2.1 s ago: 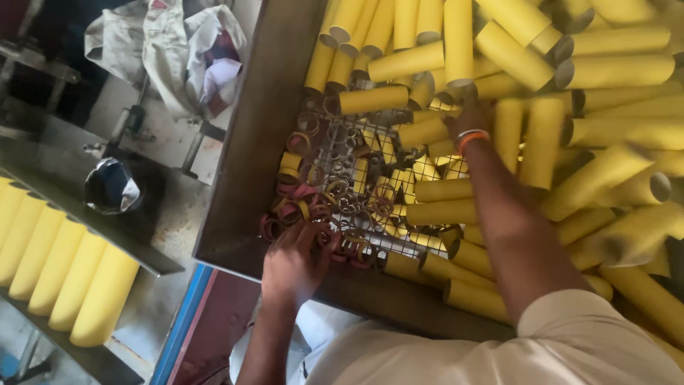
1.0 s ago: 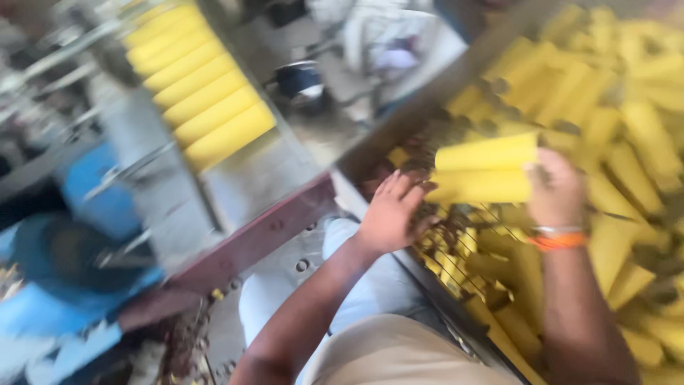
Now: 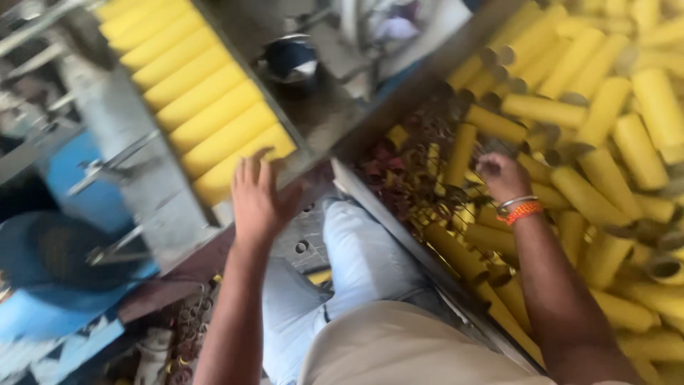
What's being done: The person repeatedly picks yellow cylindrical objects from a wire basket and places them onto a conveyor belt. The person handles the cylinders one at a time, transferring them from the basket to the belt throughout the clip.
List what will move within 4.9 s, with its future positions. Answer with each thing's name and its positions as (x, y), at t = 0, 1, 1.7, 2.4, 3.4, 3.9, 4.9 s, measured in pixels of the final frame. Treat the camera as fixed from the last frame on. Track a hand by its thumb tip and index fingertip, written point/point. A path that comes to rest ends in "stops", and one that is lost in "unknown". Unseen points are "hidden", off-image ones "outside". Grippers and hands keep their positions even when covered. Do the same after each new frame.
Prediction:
pair of yellow tubes: (235, 153) (159, 59) stops
pair of yellow tubes: hidden (592, 177) (539, 126) (256, 148) (181, 94) stops
pair of yellow tubes: hidden hidden hidden hidden (496, 205) (497, 183) (249, 165)
left hand: (300, 185)/(278, 160) (419, 208)/(411, 185) (430, 211)/(425, 187) (277, 178)/(245, 138) (431, 214)/(426, 197) (435, 210)/(429, 189) (290, 188)/(251, 152)
right hand: (478, 166)/(477, 162) (621, 200)/(624, 199) (591, 136)/(584, 128) (307, 118)/(292, 114) (533, 177)/(555, 165) (528, 173)/(531, 170) (275, 135)/(267, 113)

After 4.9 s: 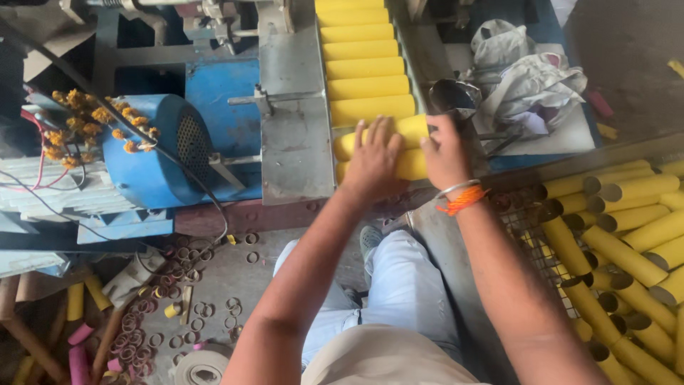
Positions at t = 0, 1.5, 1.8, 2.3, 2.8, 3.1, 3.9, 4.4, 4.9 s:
pair of yellow tubes: (383, 150) (363, 56) stops
pair of yellow tubes: hidden (563, 269) (564, 275) (570, 220) (476, 174) (382, 157) (375, 108) stops
pair of yellow tubes: hidden hidden hidden hidden hidden hidden hidden (536, 248) (546, 259)
left hand: (407, 184)/(398, 140) (520, 249)/(514, 238) (516, 255)/(509, 239) (532, 258)/(530, 234) (430, 217)/(410, 178) (400, 195)/(397, 127) (513, 249)/(516, 218) (512, 240)/(508, 226) (518, 251)/(513, 235)
right hand: (425, 137)/(431, 119) (530, 257)/(529, 248) (516, 245)/(521, 249) (629, 233)/(627, 218) (531, 179)/(531, 164) (441, 158)/(424, 143) (523, 242)/(530, 227) (510, 225)/(522, 217) (496, 250)/(516, 234)

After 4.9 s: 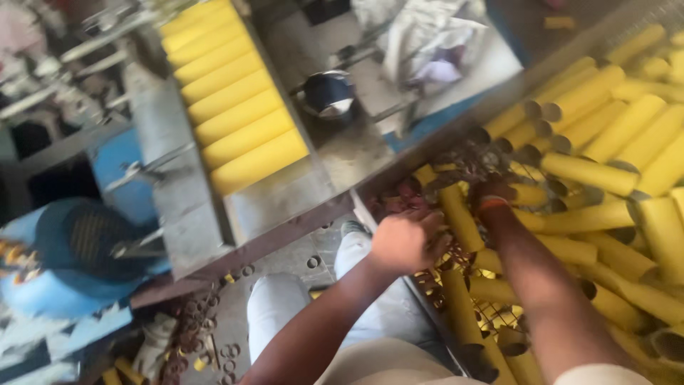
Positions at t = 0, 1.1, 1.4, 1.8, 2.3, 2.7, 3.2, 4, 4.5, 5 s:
pair of yellow tubes: (518, 201) (271, 194) (256, 195) (238, 159) stops
pair of yellow tubes: hidden hidden hidden hidden (524, 220) (510, 228) (399, 186) (266, 186) (237, 169) (237, 169)
left hand: (447, 238)/(439, 221) (295, 223)/(261, 165) (318, 214)/(284, 163) (428, 240)/(420, 215) (424, 241)/(417, 219) (420, 244)/(414, 222) (337, 265)/(321, 249) (291, 214)/(260, 174) (434, 258)/(429, 222) (431, 256)/(422, 233)
right hand: (469, 207)/(485, 182) (345, 162)/(332, 151) (477, 179)/(474, 171) (451, 204)/(462, 179) (549, 181)/(560, 163) (528, 210)/(524, 197) (475, 163)/(483, 123) (421, 177)/(423, 166) (508, 257)/(514, 247) (467, 239)/(466, 234)

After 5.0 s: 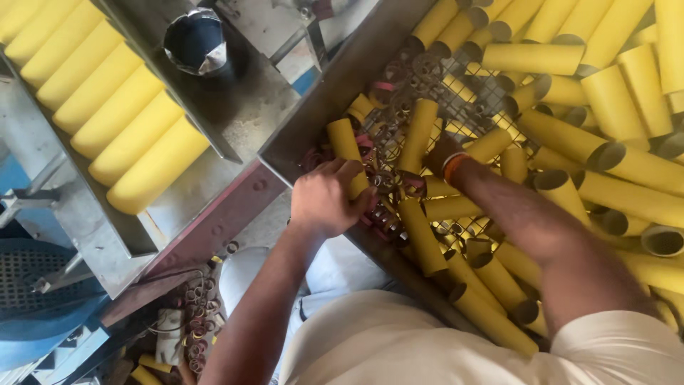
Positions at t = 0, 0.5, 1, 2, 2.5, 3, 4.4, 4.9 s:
pair of yellow tubes: hidden (464, 179) (387, 180) (173, 198) (177, 175) (99, 152) stops
pink ring: hidden hidden (461, 73) (212, 124) outside hidden hidden hidden
pair of yellow tubes: hidden hidden hidden hidden hidden hidden (216, 168) (112, 178)
left hand: (372, 190)/(359, 168) (370, 183)/(364, 164) (395, 229)/(353, 131) (235, 207)/(170, 139) (228, 192)/(190, 141) (362, 186)/(355, 155) outside (305, 321)/(298, 287)
right hand: (427, 164)/(426, 160) (431, 176)/(414, 171) (475, 111)/(469, 100) (220, 146)/(217, 140) outside (420, 125)/(433, 99) (295, 75)/(276, 46) (224, 107)/(227, 97)

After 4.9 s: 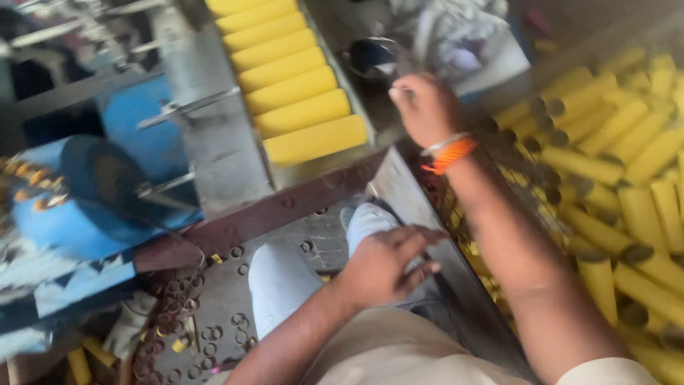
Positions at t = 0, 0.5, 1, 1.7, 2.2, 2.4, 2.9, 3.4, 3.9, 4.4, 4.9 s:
yellow tube: hidden hidden hidden hidden (530, 171) (404, 123) (316, 129) (299, 92) stops
yellow tube: hidden hidden hidden hidden (555, 262) (465, 197) (398, 154) (321, 152) (279, 58) stops
pair of yellow tubes: hidden hidden hidden hidden hidden hidden hidden hidden (489, 216) (477, 223) (488, 196)
left hand: (433, 270)/(440, 237) (457, 214)/(457, 198) (465, 222)/(464, 204) (472, 221)/(467, 204) (496, 230)/(495, 153) (401, 160)/(391, 98) (339, 139)/(325, 103) (336, 164)/(336, 120) (417, 179)/(417, 153) (457, 202)/(456, 188) (446, 197)/(457, 189)
right hand: (397, 94)/(402, 88) (487, 257)/(491, 252) (431, 284)/(425, 260) (456, 306)/(442, 289) (542, 198)/(548, 151) (499, 131)/(513, 113) (442, 97)/(451, 95) (483, 137)/(486, 136) (485, 221)/(490, 218) (466, 232)/(464, 221) (501, 189)/(497, 188)

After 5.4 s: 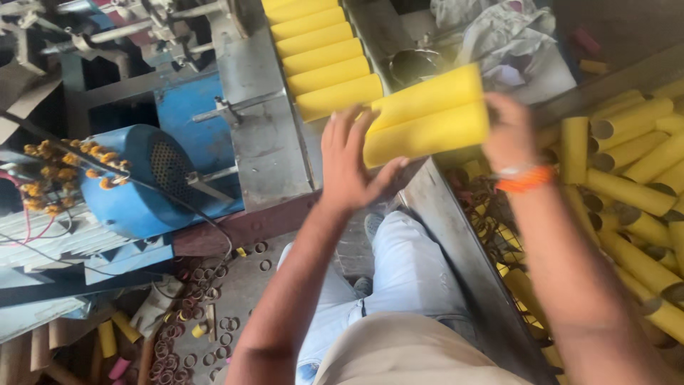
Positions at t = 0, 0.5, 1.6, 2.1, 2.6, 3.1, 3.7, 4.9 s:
pair of yellow tubes: (425, 115) (359, 123) (334, 94) stops
pair of yellow tubes: hidden hidden (606, 192) (546, 214) (454, 138) (345, 132) (372, 116) (372, 116)
pair of yellow tubes: hidden hidden hidden hidden hidden hidden (517, 291) (557, 272)
left hand: (400, 162)/(371, 117) (371, 154)/(359, 118) (507, 229)/(508, 212) (512, 219)/(514, 201) (413, 197)/(395, 177) (357, 161)/(344, 128) (494, 223)/(500, 197) (521, 225)/(520, 209)
right hand: (473, 117)/(474, 96) (478, 137)/(473, 132) (609, 199)/(636, 194) (563, 217)/(566, 215) (516, 129)/(524, 114) (400, 110)/(397, 105) (514, 275)/(517, 265) (586, 248)/(572, 238)

